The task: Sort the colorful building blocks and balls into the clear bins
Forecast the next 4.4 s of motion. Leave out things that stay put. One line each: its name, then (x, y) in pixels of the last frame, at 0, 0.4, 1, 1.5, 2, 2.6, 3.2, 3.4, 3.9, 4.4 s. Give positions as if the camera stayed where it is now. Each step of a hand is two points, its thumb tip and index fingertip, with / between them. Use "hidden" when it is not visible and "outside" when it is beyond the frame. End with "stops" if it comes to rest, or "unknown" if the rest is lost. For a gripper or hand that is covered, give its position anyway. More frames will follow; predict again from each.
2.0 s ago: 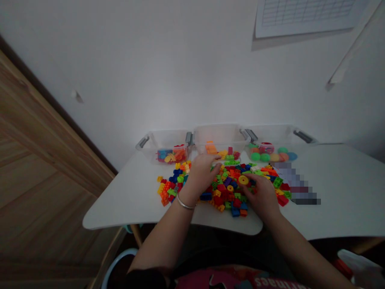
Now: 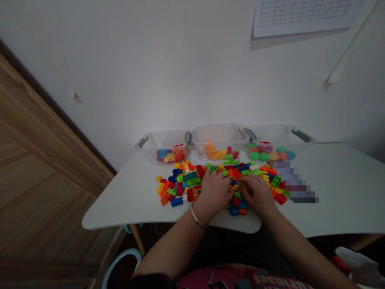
small yellow round piece: hidden hidden (202, 153) (173, 143) hidden hidden hidden hidden hidden hidden
left hand: (233, 191)/(229, 186) (233, 189)/(231, 186) (203, 156)/(204, 152) (174, 145)/(174, 142) (179, 147)/(178, 142) (231, 186)/(231, 182) (237, 189)/(234, 182) (236, 187)/(236, 183) stops

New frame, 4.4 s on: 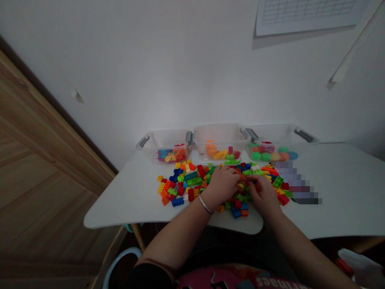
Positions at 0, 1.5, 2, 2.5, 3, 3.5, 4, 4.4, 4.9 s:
small dark red block: (238, 171) (167, 142) hidden hidden hidden hidden hidden hidden hidden
red block: hidden hidden hidden hidden hidden (233, 171) (234, 169) (242, 133) (236, 154)
left hand: (239, 187)/(240, 181) (170, 144)/(170, 141) (224, 186)/(225, 178) (237, 204)/(240, 198) (232, 195)/(233, 188) (224, 186)/(220, 174) (217, 190)/(214, 178) (214, 192)/(212, 182) (208, 189)/(209, 180)
right hand: (249, 183)/(246, 180) (249, 183)/(245, 181) (248, 185)/(243, 184) (249, 184)/(244, 183) (249, 184)/(244, 183) (238, 184)/(234, 177) (234, 173)/(232, 167) (240, 138)/(240, 133) (236, 141)/(234, 137)

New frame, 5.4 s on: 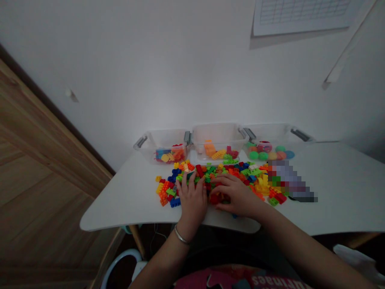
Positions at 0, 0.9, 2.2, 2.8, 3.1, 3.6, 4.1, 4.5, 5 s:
red block: (215, 198) (262, 140) (260, 152) stops
purple block: (225, 180) (225, 180) (225, 180) (225, 180) (225, 180) (225, 180) (226, 181) (235, 160) (233, 135)
right hand: (216, 204)/(213, 196) (257, 145)/(258, 139) (273, 135)/(265, 137) (232, 177)/(225, 176) (231, 178)/(224, 175) (231, 176)/(228, 175) (230, 177)/(226, 175) (240, 158)/(236, 157) (238, 135)/(238, 134)

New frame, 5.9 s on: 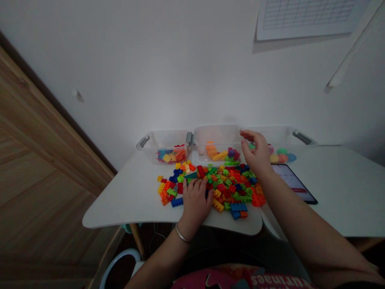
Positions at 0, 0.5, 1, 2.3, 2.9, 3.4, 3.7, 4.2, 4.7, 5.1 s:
lime green block: hidden (227, 170) (227, 170) (230, 149) hidden hidden hidden hidden hidden hidden
yellow block: hidden hidden hidden hidden hidden (223, 168) (223, 168) (228, 154) (236, 133) (226, 150)
right hand: (243, 142)/(240, 135) (228, 171)/(225, 169) (227, 172)/(227, 168) (232, 141)/(230, 145) (223, 161)/(218, 159) (227, 169)/(224, 166) (228, 170)/(227, 169) (234, 162)/(231, 161) (241, 139)/(239, 138) (236, 141)/(235, 144)

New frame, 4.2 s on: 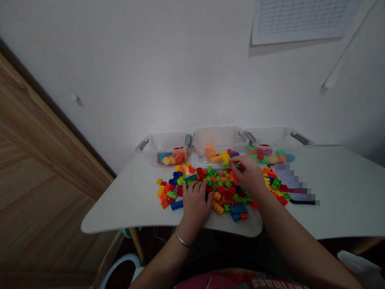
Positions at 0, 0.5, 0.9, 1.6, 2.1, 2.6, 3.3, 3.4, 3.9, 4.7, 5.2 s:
yellow block: (226, 157) (234, 136) (224, 152) hidden hidden hidden hidden hidden hidden hidden hidden
small yellow block: hidden hidden hidden hidden hidden hidden (226, 177) (226, 177) (237, 144) hidden hidden
right hand: (232, 164)/(229, 163) (238, 142)/(237, 140) (234, 143)/(233, 146) (229, 162)/(226, 162) (225, 180)/(221, 176) (223, 179)/(221, 172) (227, 176)/(225, 176) (226, 176)/(225, 176) (238, 148)/(239, 149) (234, 141)/(233, 143) (227, 159)/(224, 160)

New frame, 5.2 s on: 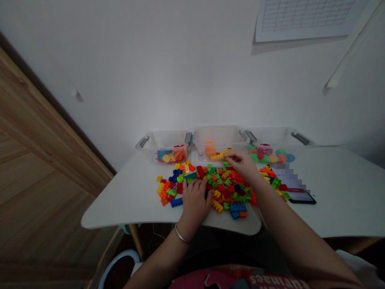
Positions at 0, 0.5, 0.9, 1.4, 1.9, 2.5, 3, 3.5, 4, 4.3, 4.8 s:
long pale orange block: hidden hidden (222, 166) (226, 166) (246, 138) (233, 136) (227, 149) hidden hidden hidden hidden
small lime green block: hidden hidden hidden hidden hidden hidden hidden hidden (216, 169) (216, 169) (216, 159)
right hand: (228, 158)/(225, 158) (224, 173)/(215, 171) (222, 171)/(217, 172) (223, 165)/(222, 164) (247, 137)/(250, 136) (235, 135)/(236, 134) (234, 144)/(233, 143) (221, 166)/(216, 164) (218, 173)/(216, 170) (219, 171)/(216, 170) (220, 159)/(217, 157)

